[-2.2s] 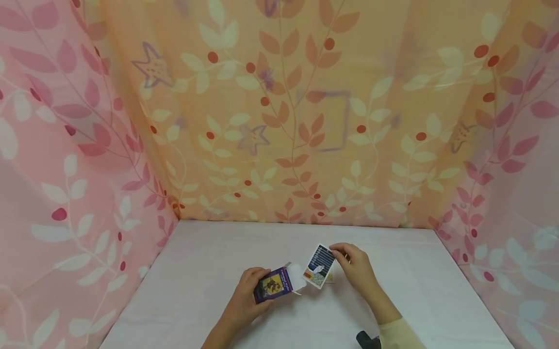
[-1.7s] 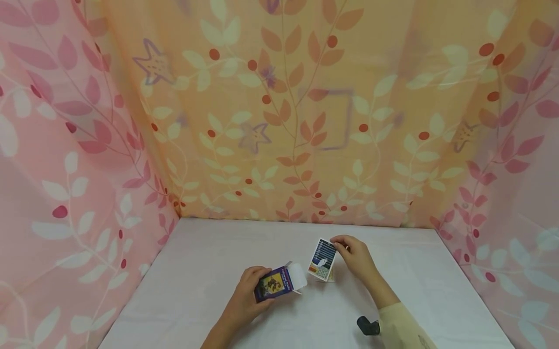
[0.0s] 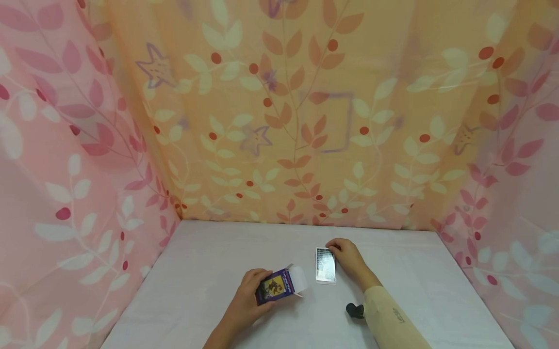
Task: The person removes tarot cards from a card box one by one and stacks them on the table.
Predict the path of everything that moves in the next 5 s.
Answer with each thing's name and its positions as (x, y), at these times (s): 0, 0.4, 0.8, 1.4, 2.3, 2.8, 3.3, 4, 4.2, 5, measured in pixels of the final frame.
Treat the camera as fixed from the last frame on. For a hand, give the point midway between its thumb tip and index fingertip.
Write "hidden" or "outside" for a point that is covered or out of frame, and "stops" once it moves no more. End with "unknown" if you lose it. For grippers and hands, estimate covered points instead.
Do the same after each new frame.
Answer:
right hand: (328, 249) (326, 250) (326, 252) (324, 253) (326, 251) (328, 254) (327, 260) (321, 270) (319, 272) (306, 281)

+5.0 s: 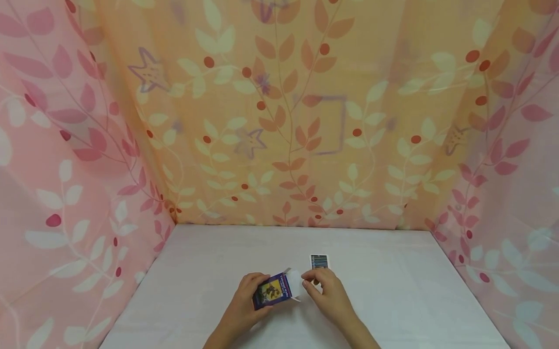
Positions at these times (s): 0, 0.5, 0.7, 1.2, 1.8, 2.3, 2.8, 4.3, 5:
blue tarot card with yellow moon: hidden hidden hidden hidden hidden (292, 285) (294, 285) (302, 279) (310, 275)
right hand: (302, 283) (296, 289) (294, 290) (291, 292) (292, 293) (294, 291) (298, 288) (314, 275) (325, 267)

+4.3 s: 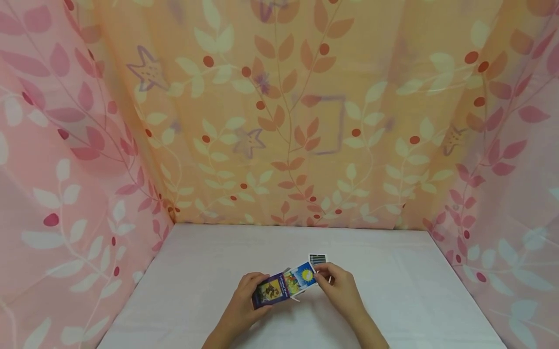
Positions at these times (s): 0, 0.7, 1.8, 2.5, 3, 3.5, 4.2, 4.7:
blue tarot card with yellow moon: (300, 278) (309, 274) (320, 263) (319, 262) (319, 264) stops
right hand: (312, 275) (324, 266) (332, 249) (325, 246) (322, 248) (321, 250) stops

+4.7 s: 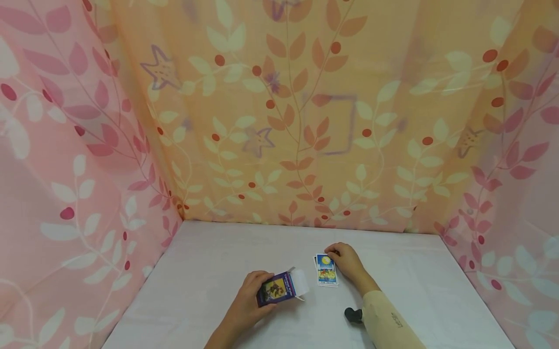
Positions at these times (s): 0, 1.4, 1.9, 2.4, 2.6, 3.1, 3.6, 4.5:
right hand: (326, 254) (328, 251) (330, 256) (332, 265) (333, 269) (325, 276) (315, 282) (302, 289)

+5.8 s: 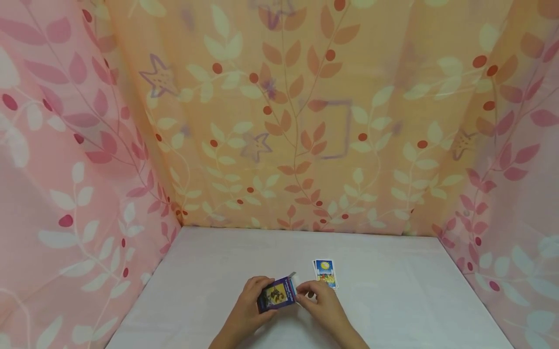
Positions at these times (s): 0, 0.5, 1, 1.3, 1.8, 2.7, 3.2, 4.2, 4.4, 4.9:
light blue tarot card with seated figure: hidden hidden (295, 288) (295, 287) (296, 286) (298, 284) (300, 281) (307, 278) (308, 278) (314, 276)
right hand: (293, 296) (294, 296) (297, 296) (298, 294) (301, 290) (307, 286) (312, 282) (325, 273) (325, 272) (330, 267)

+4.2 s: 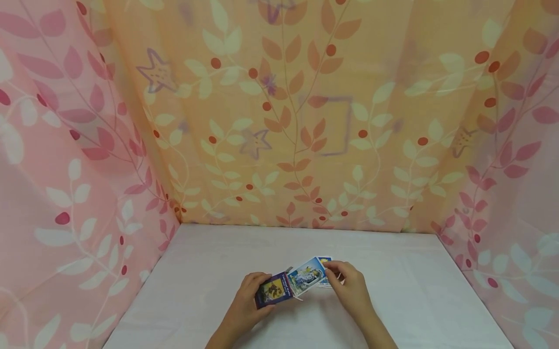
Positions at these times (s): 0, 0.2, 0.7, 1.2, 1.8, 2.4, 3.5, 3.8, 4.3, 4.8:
light blue tarot card with seated figure: (307, 275) (307, 276) (313, 273) (321, 270) (325, 269) (326, 265) (326, 267) stops
right hand: (325, 271) (325, 270) (329, 264) (335, 258) (335, 253) (332, 250) (329, 252) stops

